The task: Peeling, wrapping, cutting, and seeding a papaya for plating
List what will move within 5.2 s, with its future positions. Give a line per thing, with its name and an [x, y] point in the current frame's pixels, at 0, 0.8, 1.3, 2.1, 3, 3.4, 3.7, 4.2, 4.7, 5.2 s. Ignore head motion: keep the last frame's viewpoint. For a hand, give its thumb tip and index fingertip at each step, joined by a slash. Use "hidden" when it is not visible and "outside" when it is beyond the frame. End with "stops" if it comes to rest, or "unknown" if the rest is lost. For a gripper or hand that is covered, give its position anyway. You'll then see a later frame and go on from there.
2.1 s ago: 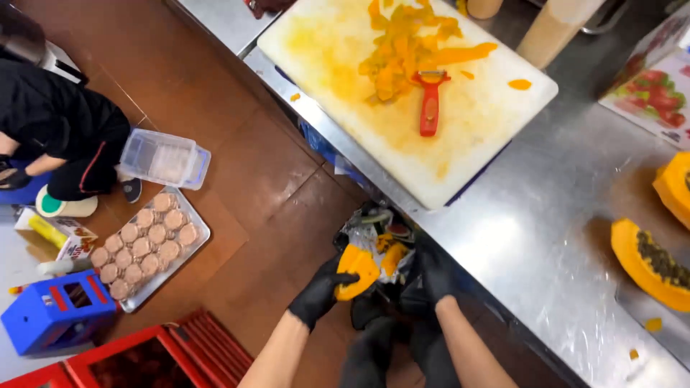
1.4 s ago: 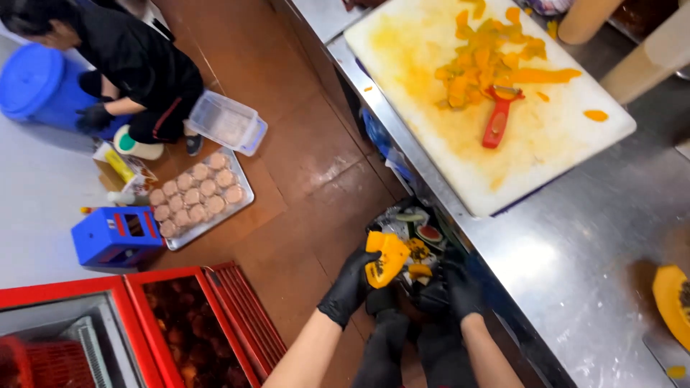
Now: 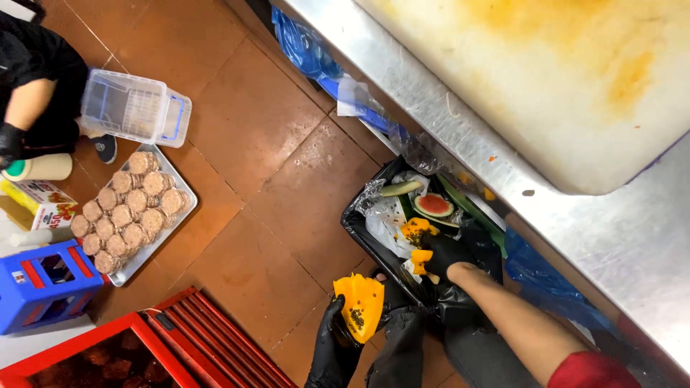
peeled papaya piece (smooth wedge): [360, 305] [496, 372] hidden outside [344, 376] [372, 358] [423, 348] [470, 384] [427, 365] outside
peeled papaya piece (ragged, seed-speckled): [420, 257] hidden outside outside stops
left hand: [340, 294]/[352, 282] outside/[488, 342] unknown
right hand: [427, 263]/[424, 248] outside outside outside outside outside unknown

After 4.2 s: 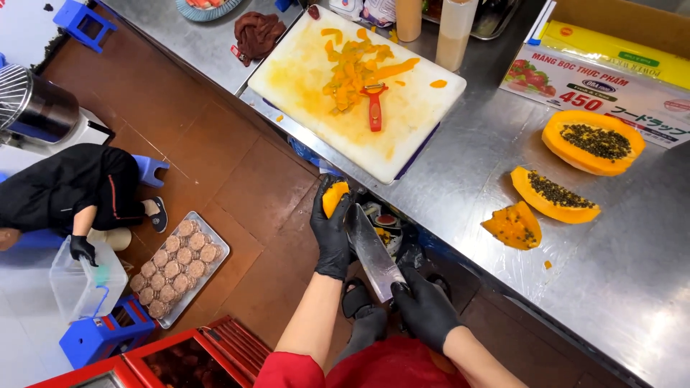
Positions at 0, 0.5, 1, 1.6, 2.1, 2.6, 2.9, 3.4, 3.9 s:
peeled papaya piece (smooth wedge): [334, 197] [337, 212] [345, 219] [348, 215] [350, 208] [343, 203] [343, 205] [347, 217] [352, 229]
large knife with wooden handle: [375, 257] [377, 253] [393, 246] [408, 233] [419, 223] [407, 233] [398, 231] [401, 235] [391, 234]
left hand: [345, 198]/[327, 181] [327, 198]/[332, 188] [331, 195]/[347, 195] [352, 208]/[354, 201] [357, 205]/[357, 194] [343, 191]/[351, 190] [347, 197]/[346, 187] [354, 214]/[361, 204] [358, 230]/[371, 217]
right hand: [397, 285]/[389, 274] [405, 283]/[399, 262] [419, 270]/[420, 274] [432, 255]/[428, 254] [443, 252]/[440, 251] [429, 265]/[426, 268] [428, 264]/[427, 269] [442, 269]/[432, 248] [438, 262]/[420, 242]

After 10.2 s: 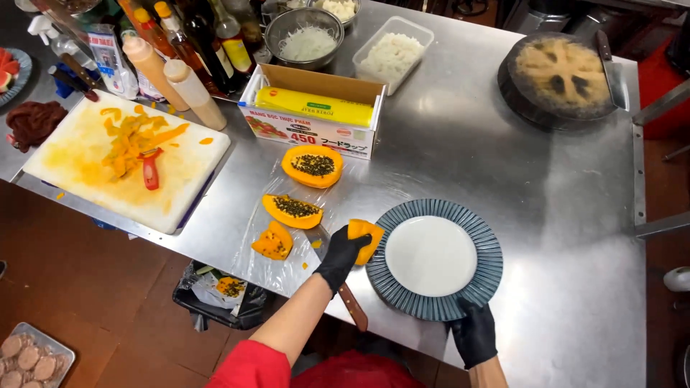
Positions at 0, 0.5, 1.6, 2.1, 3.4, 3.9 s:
peeled papaya piece (smooth wedge): [364, 239] [397, 226] [383, 230] stops
large knife with wooden handle: [336, 280] [336, 280] [343, 271] [387, 248] [375, 279] [319, 251]
white plate with blue ribbed rim: [433, 258] [419, 241] [398, 229] stops
left hand: [370, 237]/[366, 226] [399, 227]/[390, 222] [256, 230]/[252, 220] [370, 251]/[383, 204] [375, 253]/[385, 215] [262, 247]/[251, 239]
right hand: [457, 311]/[459, 299] [445, 285]/[448, 290] [355, 317]/[365, 295] [370, 289]/[390, 267] [355, 323]/[387, 282] [332, 301]/[337, 267]

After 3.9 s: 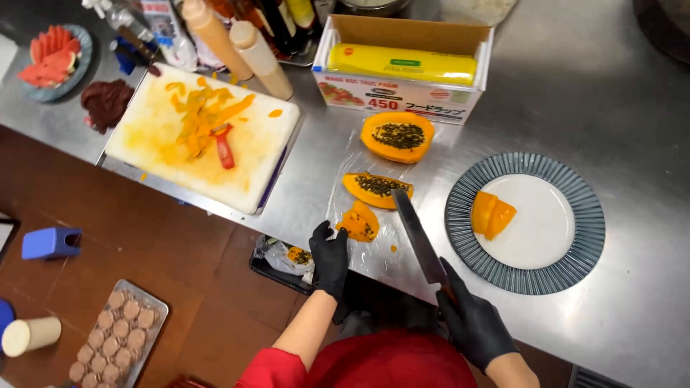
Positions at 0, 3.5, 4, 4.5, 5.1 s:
peeled papaya piece (ragged, seed-speckled): [359, 222] [371, 249] [370, 229] [296, 235] [221, 274]
large knife with wooden handle: [422, 242] hidden hidden [368, 234] [266, 281]
left hand: [345, 230]/[331, 221] [382, 237]/[388, 229] [365, 225]/[367, 206] [293, 247]/[277, 218] [214, 278]/[202, 268]

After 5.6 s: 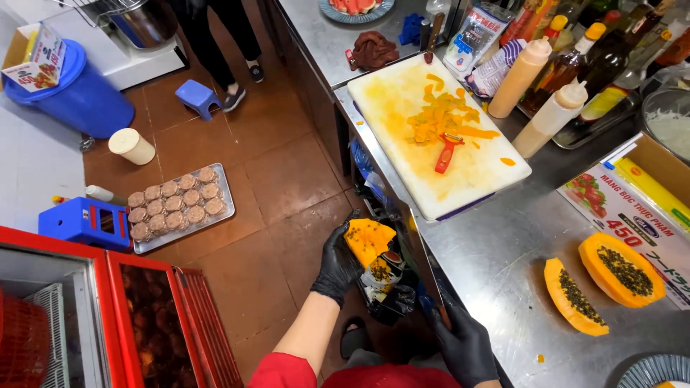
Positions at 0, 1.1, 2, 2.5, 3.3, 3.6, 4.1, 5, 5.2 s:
peeled papaya piece (ragged, seed-speckled): [369, 240] [385, 229] [377, 236] [371, 239] [361, 245] [362, 244] [343, 239] [365, 221] [371, 229]
large knife with wooden handle: [425, 267] [398, 266] [403, 258] [402, 257] [387, 241] [410, 250] [406, 250] [392, 253] [392, 252]
left hand: [348, 225]/[358, 213] [356, 214]/[380, 208] [356, 220]/[374, 218] [355, 223]/[363, 214] [358, 242]/[358, 231] [347, 220]/[362, 224] [336, 211]/[354, 221] [347, 204]/[363, 209] [351, 207]/[377, 215]
right hand: [434, 315]/[435, 296] [430, 325]/[423, 299] [426, 314]/[418, 280] [424, 306]/[422, 289] [410, 292]/[406, 276] [417, 279]/[413, 255] [437, 299]/[433, 283] [434, 308]/[422, 281] [429, 303]/[419, 276]

